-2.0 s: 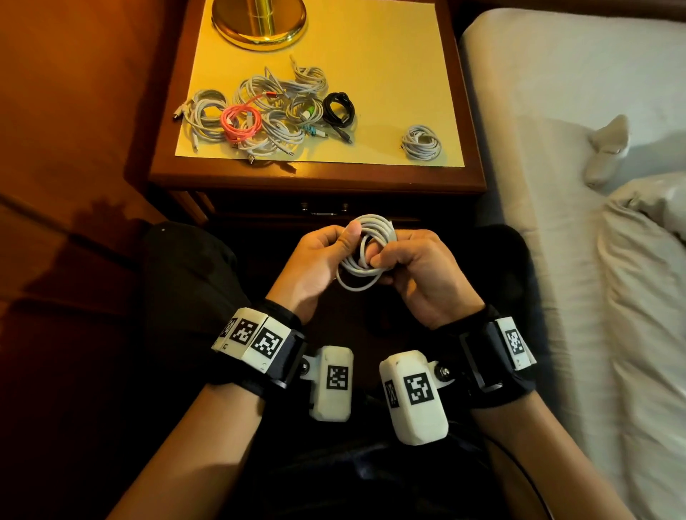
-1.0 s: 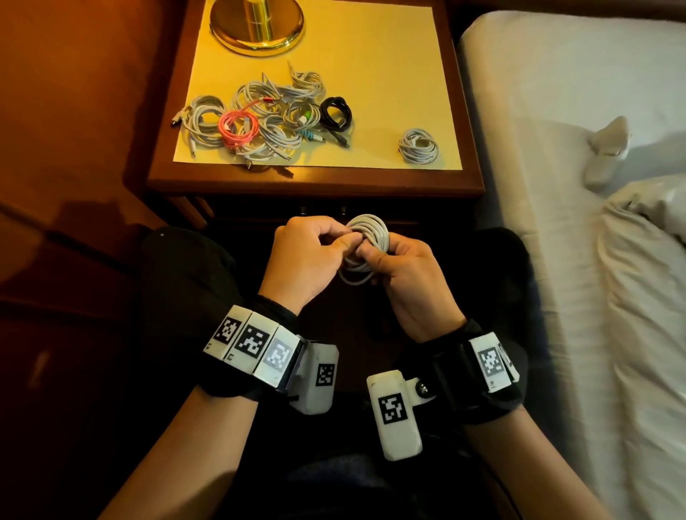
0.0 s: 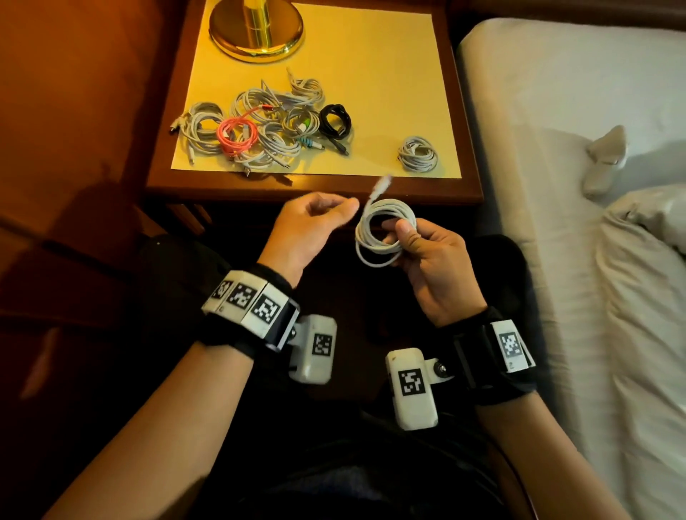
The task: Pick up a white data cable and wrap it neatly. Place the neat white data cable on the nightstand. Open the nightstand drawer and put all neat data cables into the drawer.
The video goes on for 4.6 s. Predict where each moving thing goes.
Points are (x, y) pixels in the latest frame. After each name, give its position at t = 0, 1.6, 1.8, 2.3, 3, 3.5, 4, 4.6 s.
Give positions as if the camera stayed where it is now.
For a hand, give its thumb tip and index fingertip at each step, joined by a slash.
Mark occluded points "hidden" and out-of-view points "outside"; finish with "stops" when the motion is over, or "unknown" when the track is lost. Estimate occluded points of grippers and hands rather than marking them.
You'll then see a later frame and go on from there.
white coiled data cable: (384, 228) (348, 95) stops
tightly coiled white cable: (417, 154) (417, 154) (417, 154) (409, 154) (382, 136) stops
wooden nightstand drawer: (322, 216) (322, 216) (322, 216) (322, 216) (322, 216) (322, 216) (310, 212) (314, 244)
left hand: (354, 200)/(352, 203) (304, 131)/(291, 120) (305, 131)/(292, 122) (303, 133)/(292, 122) (305, 133)/(294, 125) (301, 153)/(292, 120) (292, 159)/(290, 127) (279, 182)/(252, 126)
right hand: (399, 226)/(384, 228) (353, 87)/(357, 98) (379, 73)/(383, 84) (394, 161)/(411, 129) (370, 152)/(390, 130) (350, 232)/(345, 229) (309, 247)/(313, 231) (313, 276)/(313, 269)

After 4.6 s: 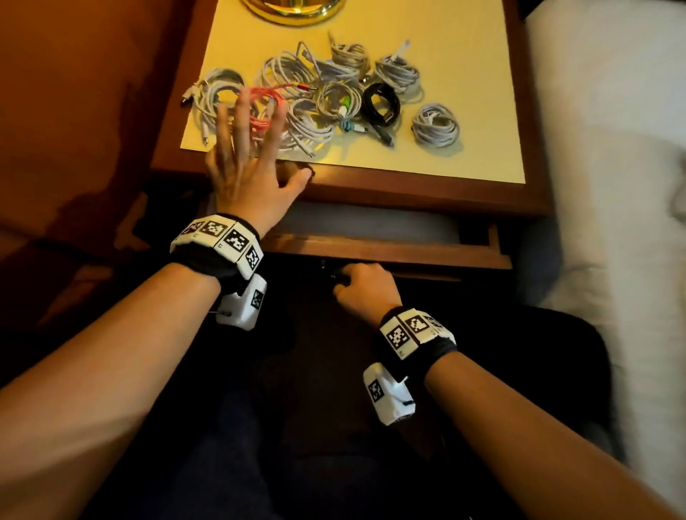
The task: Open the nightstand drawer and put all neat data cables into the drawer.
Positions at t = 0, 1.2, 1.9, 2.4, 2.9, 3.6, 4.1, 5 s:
tightly coiled white cable: (434, 125) (434, 125) (430, 123) (395, 180) (358, 244) stops
wooden nightstand drawer: (343, 251) (331, 314) (340, 320) stops
black coiled cable: (381, 104) (381, 104) (381, 104) (381, 104) (381, 104) (400, 156) (340, 256) (312, 266)
white coiled cable with green tie: (338, 101) (338, 101) (338, 101) (338, 101) (338, 101) (338, 101) (338, 101) (359, 152)
left hand: (307, 173)/(280, 102) (273, 223)/(253, 149) (296, 206)/(257, 146) (313, 188)/(254, 140) (315, 189)/(255, 141) (263, 170)/(230, 146) (236, 123)/(188, 103) (226, 136)/(194, 112)
right hand: (338, 286)/(337, 275) (314, 359)/(329, 356) (416, 157)/(437, 110) (391, 205)/(402, 194) (369, 173)/(369, 179) (388, 175)/(404, 161) (346, 252)/(352, 241) (341, 174)/(351, 177)

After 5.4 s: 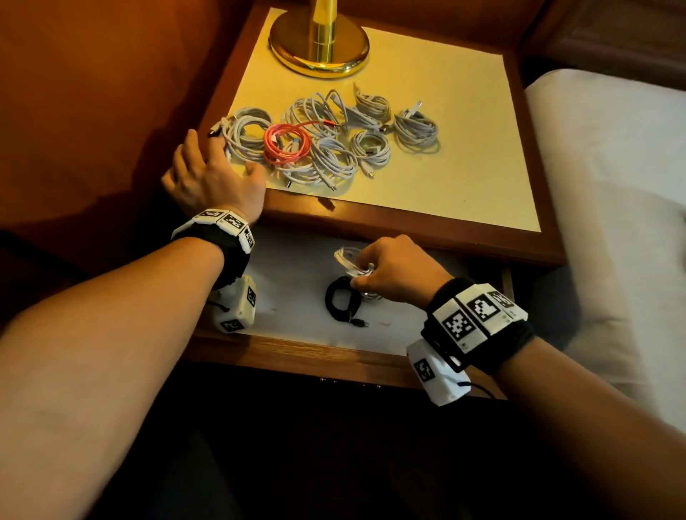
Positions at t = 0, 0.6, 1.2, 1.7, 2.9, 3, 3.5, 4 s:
white coiled cable with green tie: (353, 262) (325, 281) stops
red coiled cable: (287, 144) (285, 144) (291, 137) (323, 238) (333, 267) stops
white coiled cable: (333, 159) (333, 159) (333, 159) (333, 159) (356, 184) (347, 224) (342, 276) (342, 276)
right hand: (351, 280)/(354, 278) (285, 174)/(287, 135) (297, 153)/(299, 149) (336, 239)/(339, 248) (339, 189)/(348, 196) (338, 228)/(345, 236) (354, 216)/(358, 222) (359, 178)/(363, 149)

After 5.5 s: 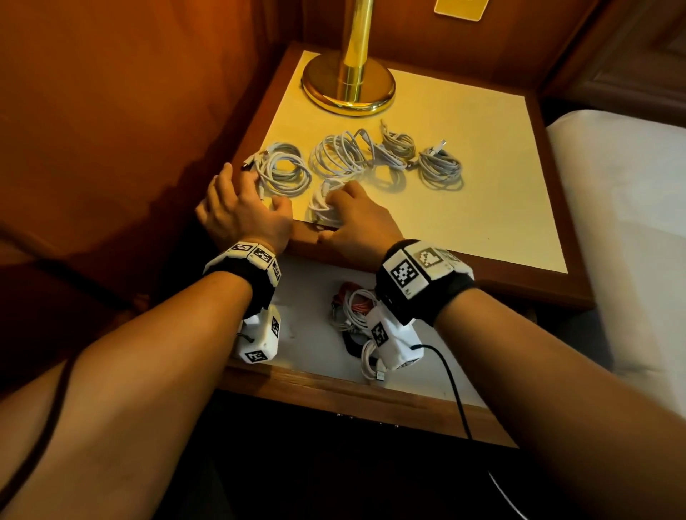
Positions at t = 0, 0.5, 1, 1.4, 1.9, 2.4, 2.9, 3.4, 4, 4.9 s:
white coiled data cable: (439, 167) (439, 167) (439, 167) (432, 165) (425, 226) (397, 330) (395, 344) stops
white coiled cable: (328, 204) (391, 279) (399, 353) stops
white coiled cable: (387, 158) (387, 158) (387, 158) (387, 158) (387, 158) (387, 158) (387, 158) (391, 181) (420, 173) (470, 195)
loosely coiled white cable: (340, 155) (340, 155) (340, 155) (340, 155) (340, 155) (340, 155) (340, 155) (356, 175) (380, 171) (392, 174)
right hand: (315, 230)/(326, 199) (383, 306)/(385, 301) (384, 291)/(387, 286) (417, 192)/(433, 159) (415, 242)/(436, 249) (407, 353)/(425, 349) (379, 205)/(377, 195) (391, 206)/(398, 201) (423, 181)/(425, 182) (484, 176)/(487, 181)

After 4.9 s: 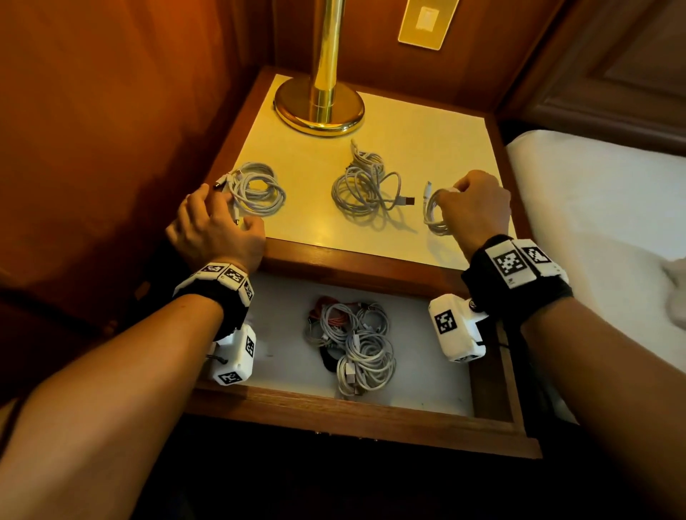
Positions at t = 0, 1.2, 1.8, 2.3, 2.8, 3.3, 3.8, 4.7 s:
white coiled cable: (436, 210) (322, 358) stops
loosely coiled white cable: (362, 191) (339, 190) (343, 217) (363, 314) (381, 323) stops
small off-white coiled cable: (368, 164) (368, 164) (368, 164) (368, 164) (368, 164) (361, 162) (346, 285) (288, 357)
right hand: (447, 192)/(450, 197) (325, 208)/(340, 182) (342, 241)/(352, 227) (369, 322)/(386, 331) (368, 313)/(373, 322) (357, 187)/(363, 158) (343, 300)/(361, 316) (444, 236)/(462, 217)

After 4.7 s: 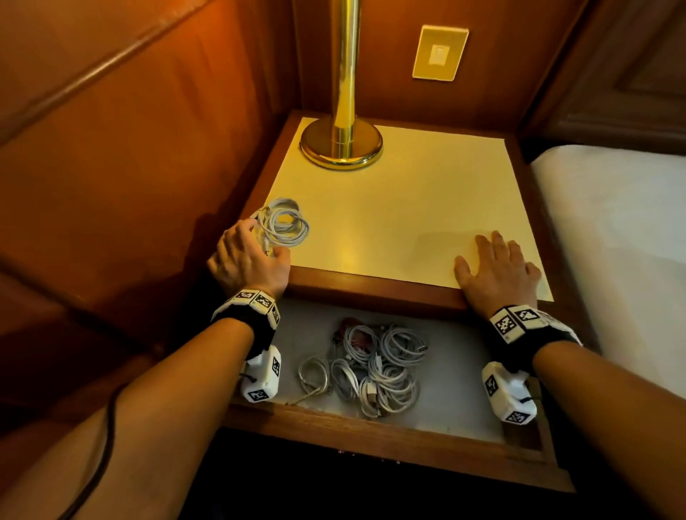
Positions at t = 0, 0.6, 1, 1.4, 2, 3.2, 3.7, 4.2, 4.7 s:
wooden nightstand drawer: (370, 440) (370, 440) (370, 440) (370, 440) (370, 440) (370, 440) (370, 440) (371, 438) (370, 389)
white coiled cable: (283, 224) (283, 224) (288, 225) (304, 262) (353, 379) (353, 379) (353, 379) (353, 379) hidden
small white coiled cable: hidden hidden hidden (285, 216) (285, 216) (381, 324) (380, 373) (376, 367) hidden
left hand: (275, 248)/(254, 226) (295, 266)/(282, 234) (289, 250)/(285, 237) (308, 273)/(309, 267) (357, 332)/(353, 332) (376, 350)/(391, 337) (371, 370)/(386, 374) (395, 472)/(426, 419) (403, 424)/(424, 322)

